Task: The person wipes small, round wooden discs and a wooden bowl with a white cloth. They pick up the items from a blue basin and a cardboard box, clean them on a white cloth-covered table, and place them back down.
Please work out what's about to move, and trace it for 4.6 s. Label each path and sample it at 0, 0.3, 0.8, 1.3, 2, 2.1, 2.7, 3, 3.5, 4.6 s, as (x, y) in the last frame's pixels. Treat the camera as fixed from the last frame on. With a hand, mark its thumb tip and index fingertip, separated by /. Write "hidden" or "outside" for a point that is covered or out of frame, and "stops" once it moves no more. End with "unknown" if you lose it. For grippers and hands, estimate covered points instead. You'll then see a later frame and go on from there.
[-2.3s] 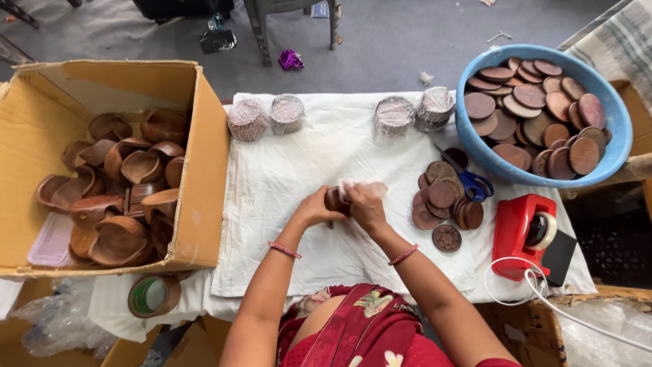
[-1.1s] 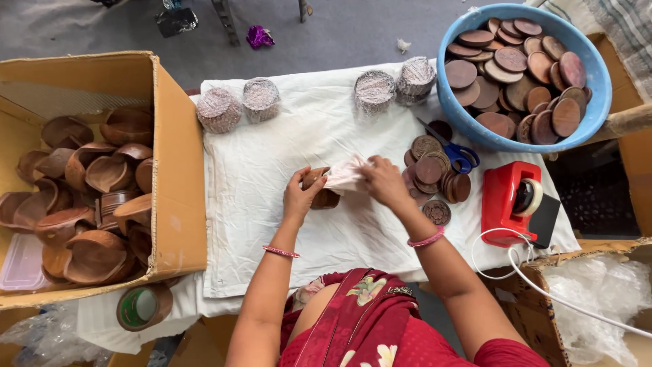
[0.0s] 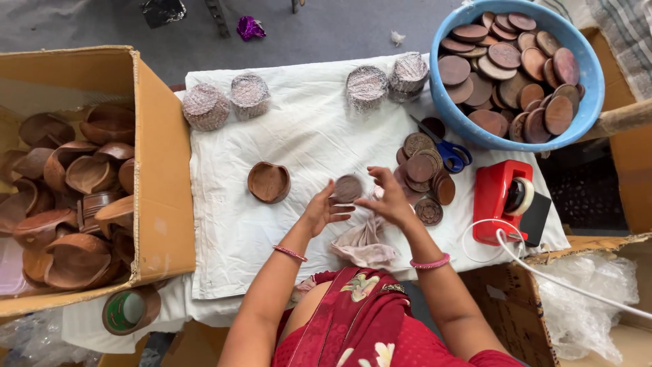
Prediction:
white wiping rag: (364, 246) (366, 245) (323, 181) (323, 180) (324, 180) (330, 185) (328, 191) (332, 182) (329, 185) (326, 182)
carved wooden disc: (347, 189) (322, 185) (316, 195) (310, 193) (312, 194) (312, 193) (315, 186) (311, 196) (315, 187) (313, 193)
left hand: (334, 185)/(340, 186) (317, 184)/(321, 180) (308, 185)/(318, 181) (296, 179)/(316, 180) (306, 186)/(313, 181) (297, 180)/(314, 180) stops
right hand: (361, 202)/(376, 170) (352, 255)/(355, 218) (318, 181)/(314, 167) (314, 189)/(309, 176) (312, 181)/(311, 174) (307, 198)/(301, 188) (317, 209)/(313, 199) (311, 196)/(306, 188) (312, 204)/(307, 185) (312, 189)/(310, 173)

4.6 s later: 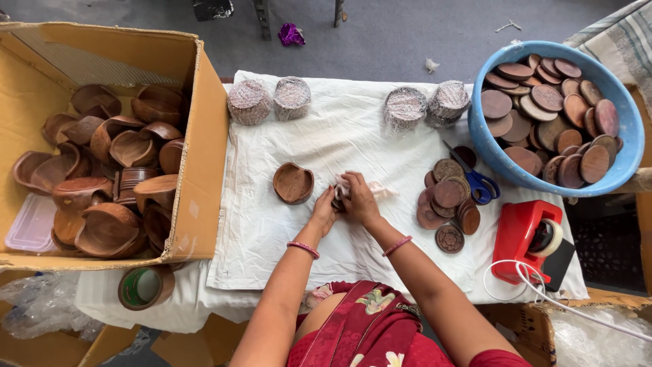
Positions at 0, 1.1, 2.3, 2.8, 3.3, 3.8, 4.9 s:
white wiping rag: (361, 190) (343, 191) (349, 192) (352, 198) (353, 203) (344, 186) (354, 190)
right hand: (342, 194)/(343, 178) (348, 206)/(344, 195) (343, 200)/(336, 190) (351, 208)/(351, 204) (347, 217)/(340, 205) (348, 199)/(343, 188) (358, 204)/(351, 195)

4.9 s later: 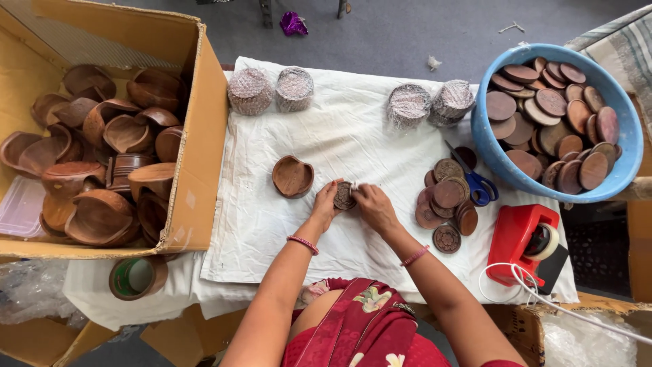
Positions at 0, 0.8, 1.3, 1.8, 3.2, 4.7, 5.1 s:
white wiping rag: (354, 188) (351, 184) (365, 196) (370, 198) (354, 187) (376, 184) (354, 185)
left hand: (334, 182)/(344, 180) (335, 184)/(345, 186) (337, 185)/(348, 185) (338, 182)/(348, 183) (335, 176)/(347, 173) (343, 178)/(346, 170) (355, 197)/(346, 168)
right hand: (358, 202)/(352, 193) (359, 197)/(352, 191) (360, 211)/(354, 207) (345, 207)/(341, 199) (352, 186)/(347, 175) (347, 202)/(352, 188) (363, 194)/(370, 182)

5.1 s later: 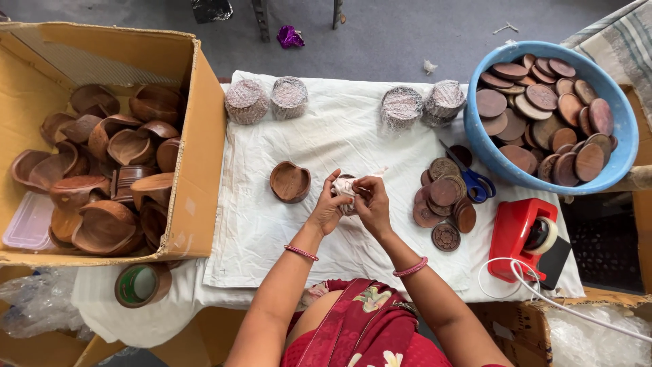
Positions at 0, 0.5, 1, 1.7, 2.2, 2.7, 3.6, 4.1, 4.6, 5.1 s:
white wiping rag: (347, 187) (349, 198) (352, 205) (345, 200) (350, 207) (347, 207) (357, 215) (358, 202) (360, 203) (355, 191)
left hand: (349, 199)/(340, 170) (344, 184)/(346, 173) (344, 185)/(352, 180) (330, 180)/(339, 180) (341, 184)/(350, 184) (338, 182)/(344, 182) (348, 188)/(352, 189) (343, 182)/(347, 182) (345, 183)/(351, 178) (336, 186)/(344, 180)
right hand: (357, 195)/(362, 183) (357, 192)/(352, 184) (352, 197)/(350, 188) (358, 195)/(357, 190) (355, 193)/(355, 185) (352, 195)/(356, 188) (360, 204)/(366, 199) (399, 195)/(395, 196) (452, 163)/(478, 152) (341, 211)/(352, 180)

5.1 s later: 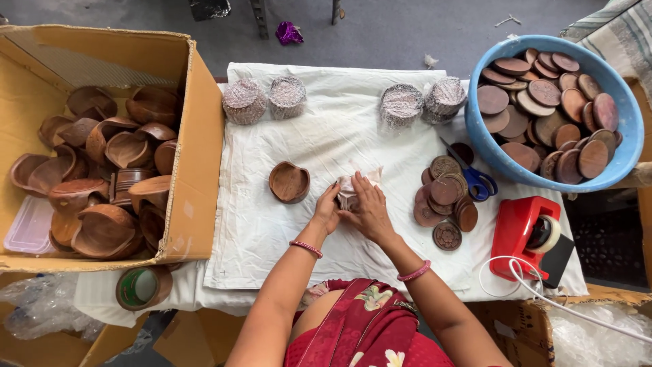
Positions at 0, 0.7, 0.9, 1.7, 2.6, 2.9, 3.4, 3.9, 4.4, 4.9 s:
white wiping rag: (357, 190) (356, 201) (349, 202) (338, 189) (336, 194) (339, 190) (339, 183) (339, 186) stops
left hand: (337, 184)/(346, 178) (335, 189)/(341, 185) (334, 188)/(340, 185) (326, 187)/(339, 187) (317, 183)/(342, 187) (325, 186)/(339, 186) stops
right hand: (343, 210)/(353, 178) (400, 135)/(430, 111) (353, 192)/(354, 176) (335, 208)/(331, 196) (337, 209)/(334, 196) (339, 204)/(334, 191) (339, 206)/(338, 189) (344, 201)/(341, 188) stops

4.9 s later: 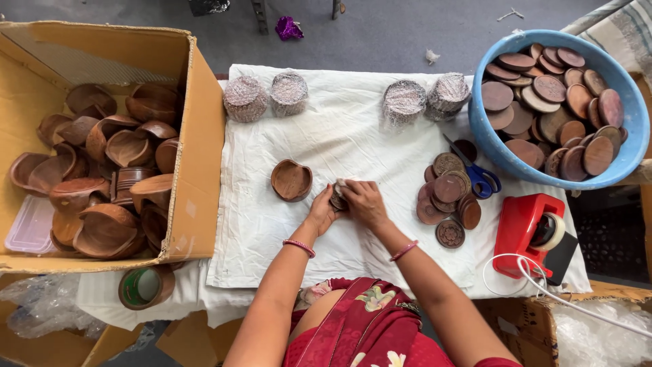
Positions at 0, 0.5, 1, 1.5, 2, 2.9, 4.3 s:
white wiping rag: (340, 187) (356, 213) (349, 194) (352, 192) (352, 187) (345, 175) (358, 185)
carved wooden disc: (339, 198) (340, 190) (336, 202) (337, 201) (337, 200) hidden (354, 185)
left hand: (328, 184)/(342, 185) (326, 184)/(342, 186) (327, 185)/(342, 187) (327, 185)/(341, 187) (328, 186)/(341, 187) (318, 163)/(346, 167) (344, 172)/(361, 168)
right hand: (346, 200)/(342, 190) (358, 199)/(352, 195) (349, 199)/(345, 190) (342, 205)/(336, 195) (343, 201)/(337, 189) (337, 198)/(338, 177) (360, 162)/(359, 154)

